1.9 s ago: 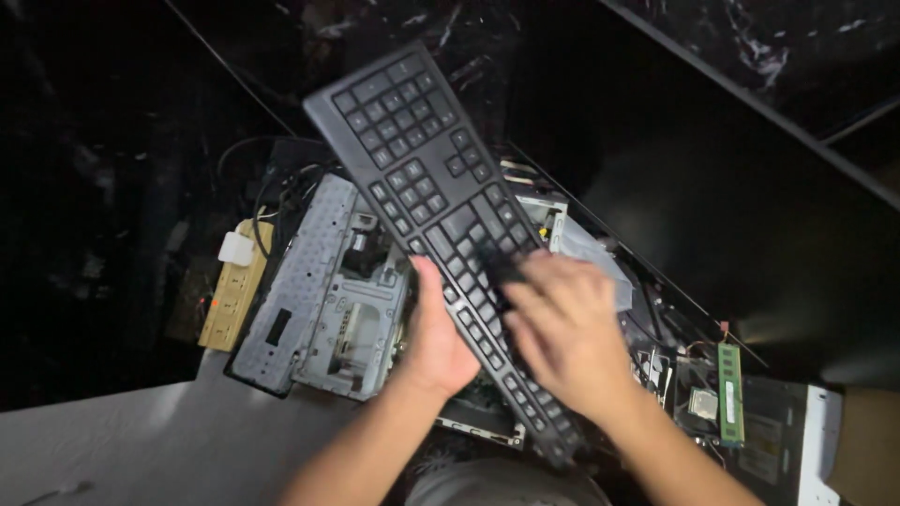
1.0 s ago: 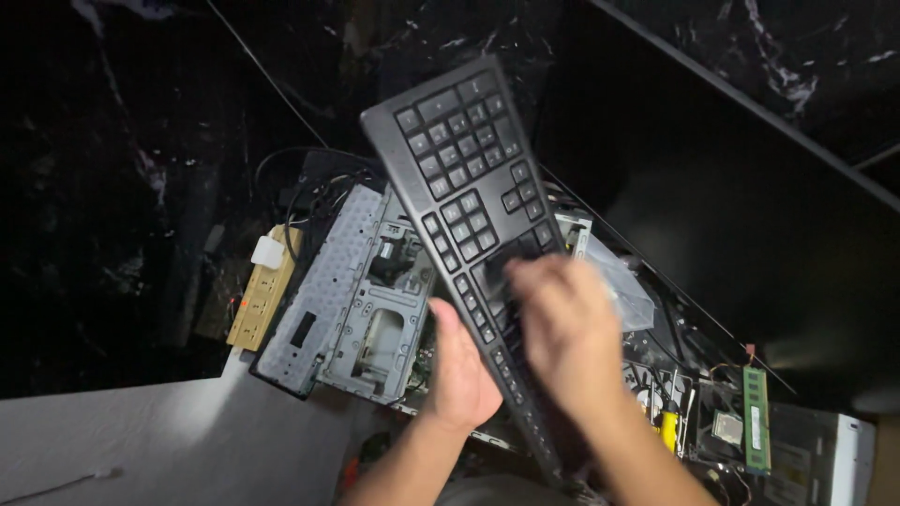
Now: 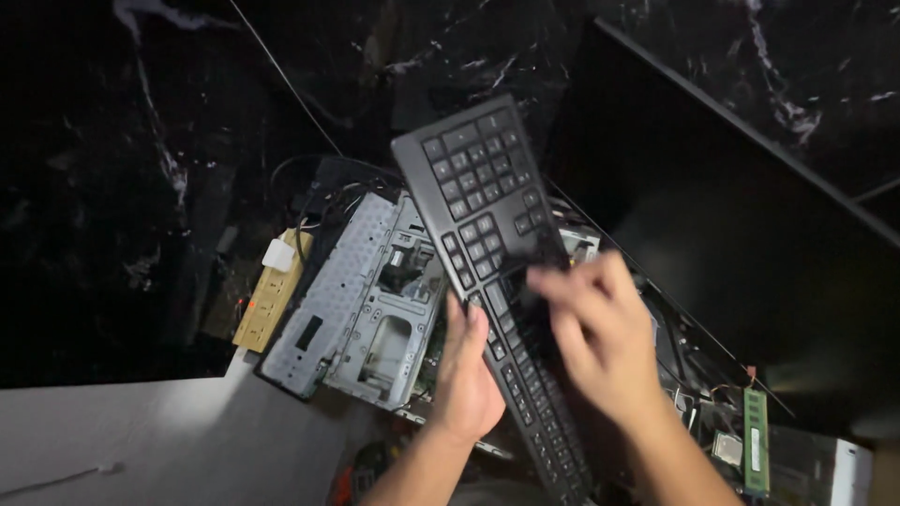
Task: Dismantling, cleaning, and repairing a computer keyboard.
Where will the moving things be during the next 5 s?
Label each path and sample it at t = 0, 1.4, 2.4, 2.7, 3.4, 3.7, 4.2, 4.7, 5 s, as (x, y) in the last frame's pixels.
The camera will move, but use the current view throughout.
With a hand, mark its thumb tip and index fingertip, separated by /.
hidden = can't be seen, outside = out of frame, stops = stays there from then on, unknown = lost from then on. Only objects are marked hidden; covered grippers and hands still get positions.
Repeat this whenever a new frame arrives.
black keyboard top shell with keys: (509, 288) (541, 300) (512, 294) (449, 329) (465, 345) (479, 342) (483, 331) stops
small black cleaning brush: (526, 288) hidden hidden (556, 379) (521, 402) (516, 393) (504, 381) (506, 385) (517, 382)
left hand: (475, 304)/(485, 261) (495, 329)/(492, 297) (476, 315)/(477, 289) (462, 298)/(491, 311) (490, 329)/(531, 341) (499, 327)/(543, 347) (484, 321)/(536, 344) (490, 321)/(535, 339) (502, 301)/(545, 315)
right hand: (557, 295)/(545, 266) (625, 344)/(621, 322) (598, 396)/(592, 380) (568, 401)/(547, 387) (527, 420)/(518, 393) (537, 431)/(532, 401) (490, 440)/(518, 423) (485, 463)/(510, 453) (513, 472)/(518, 473)

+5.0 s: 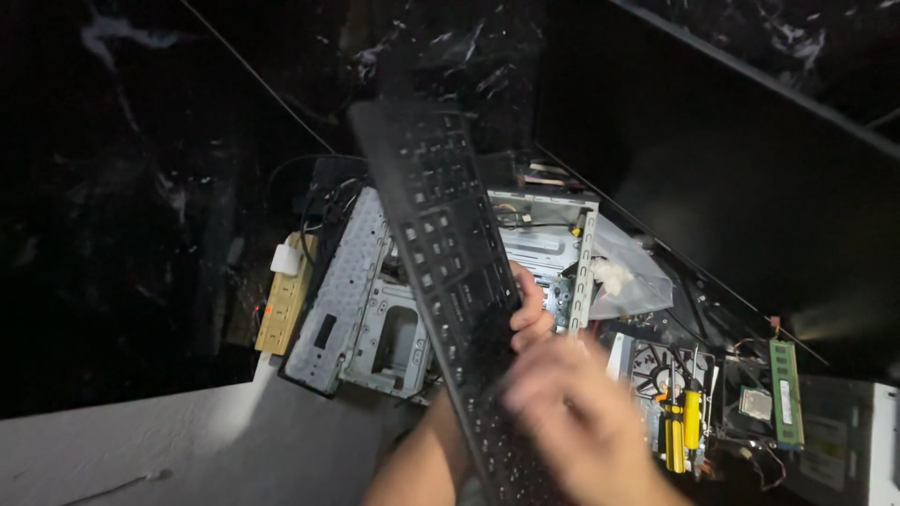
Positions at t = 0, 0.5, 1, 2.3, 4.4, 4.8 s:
black keyboard top shell with keys: (461, 302) (515, 258) (569, 263) (521, 292) (702, 227) (555, 267)
small black cleaning brush: (495, 349) hidden hidden (528, 303) hidden (476, 364)
left hand: (482, 274)/(523, 281) (455, 272)/(487, 267) (512, 348)/(508, 315) (526, 375)/(503, 322) (515, 395)/(495, 318) (496, 405)/(483, 334)
right hand: (499, 435)/(501, 434) (587, 341)/(573, 353) (624, 358)/(599, 360) (525, 339)/(528, 310) (711, 402)/(719, 383) (525, 388)/(535, 371)

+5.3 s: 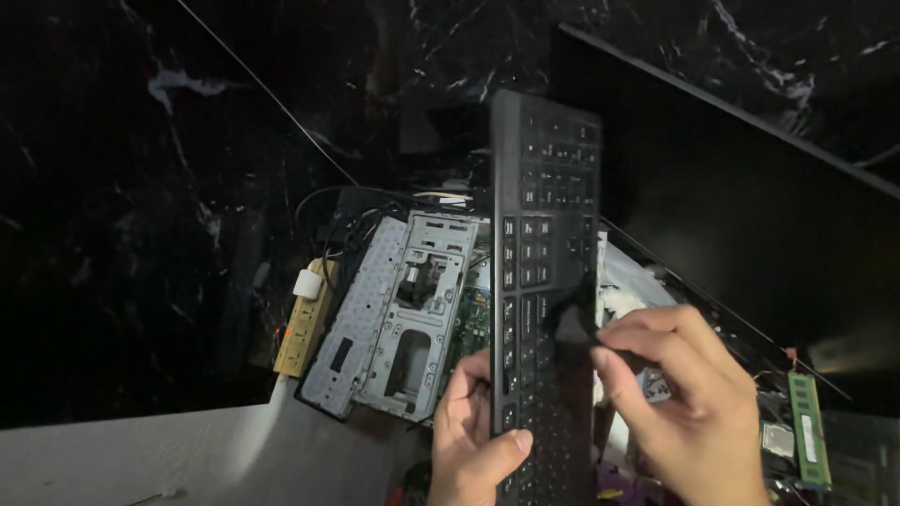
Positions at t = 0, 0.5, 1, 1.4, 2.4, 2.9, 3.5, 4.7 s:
black keyboard top shell with keys: (546, 316) (513, 307) (538, 303) (570, 291) (534, 323) (532, 322) (537, 324) (538, 313)
small black cleaning brush: (577, 326) (529, 367) (568, 396) (592, 395) hidden hidden hidden hidden
left hand: (520, 436)/(507, 360) (531, 414)/(501, 355) (547, 410)/(522, 378) (532, 423)/(536, 389) (478, 378)/(473, 336) (490, 410)/(481, 370) (494, 418)/(482, 364) (549, 442)/(477, 330)
right hand: (575, 382)/(579, 365) (525, 398)/(528, 380) (555, 391)/(549, 370) (566, 397)/(554, 375) (588, 384)/(569, 363) (588, 403)/(564, 378) (594, 413)/(556, 360) (580, 401)/(556, 337)

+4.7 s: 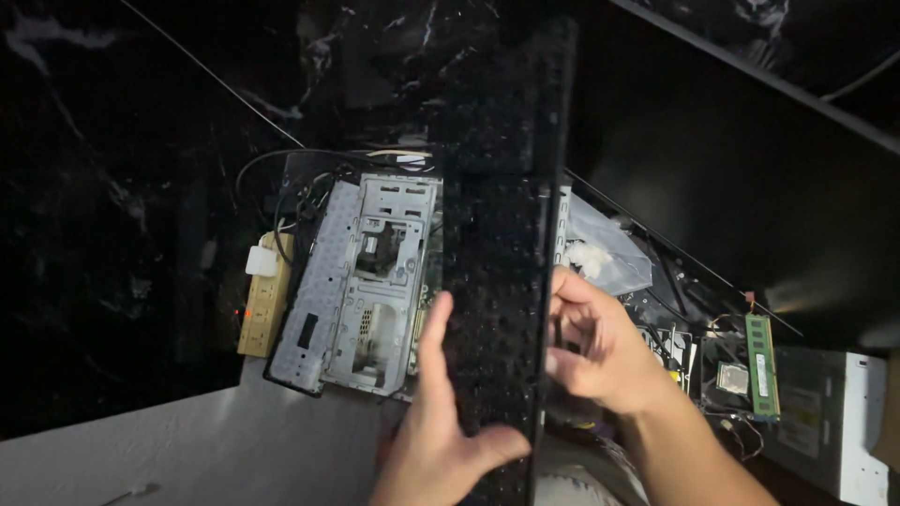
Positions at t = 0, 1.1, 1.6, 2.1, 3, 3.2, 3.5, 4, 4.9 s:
black keyboard top shell with keys: (499, 274) (511, 287) (452, 296) (490, 276) (483, 279) (491, 280) (478, 273) (451, 262) (454, 260)
small black cleaning brush: hidden (519, 318) (627, 308) (683, 342) (642, 372) stops
yellow-handled screwdriver: (672, 376) (672, 376) hidden hidden (689, 372) (693, 380) (704, 376) (491, 350) (503, 336)
left hand: (514, 411)/(436, 297) (465, 322)/(473, 290) (427, 341)/(419, 299) (477, 352)/(455, 309) (450, 337)/(457, 272) (449, 343)/(463, 274) (432, 344)/(440, 273) (421, 360)/(414, 294) (439, 369)/(422, 303)
right hand: (547, 362)/(521, 297) (498, 328)/(489, 288) (613, 328)/(616, 297) (684, 358)/(702, 354) (683, 383)/(702, 374) (686, 389)/(702, 379) (698, 387)/(713, 377) (517, 403)/(508, 345) (527, 385)/(505, 335)

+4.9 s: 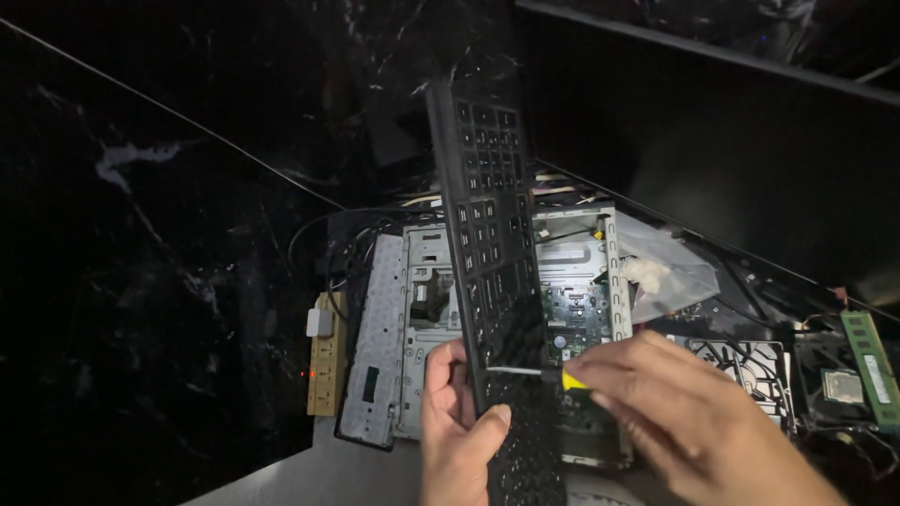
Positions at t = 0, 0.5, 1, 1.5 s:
black keyboard top shell with keys: (502, 302) (520, 295) (525, 300) (528, 303)
yellow-handled screwdriver: (568, 377) (575, 366) (671, 393) (717, 406)
right hand: (600, 424)/(569, 375) (595, 379)/(579, 357) (703, 381)/(682, 362) (774, 378)/(753, 364)

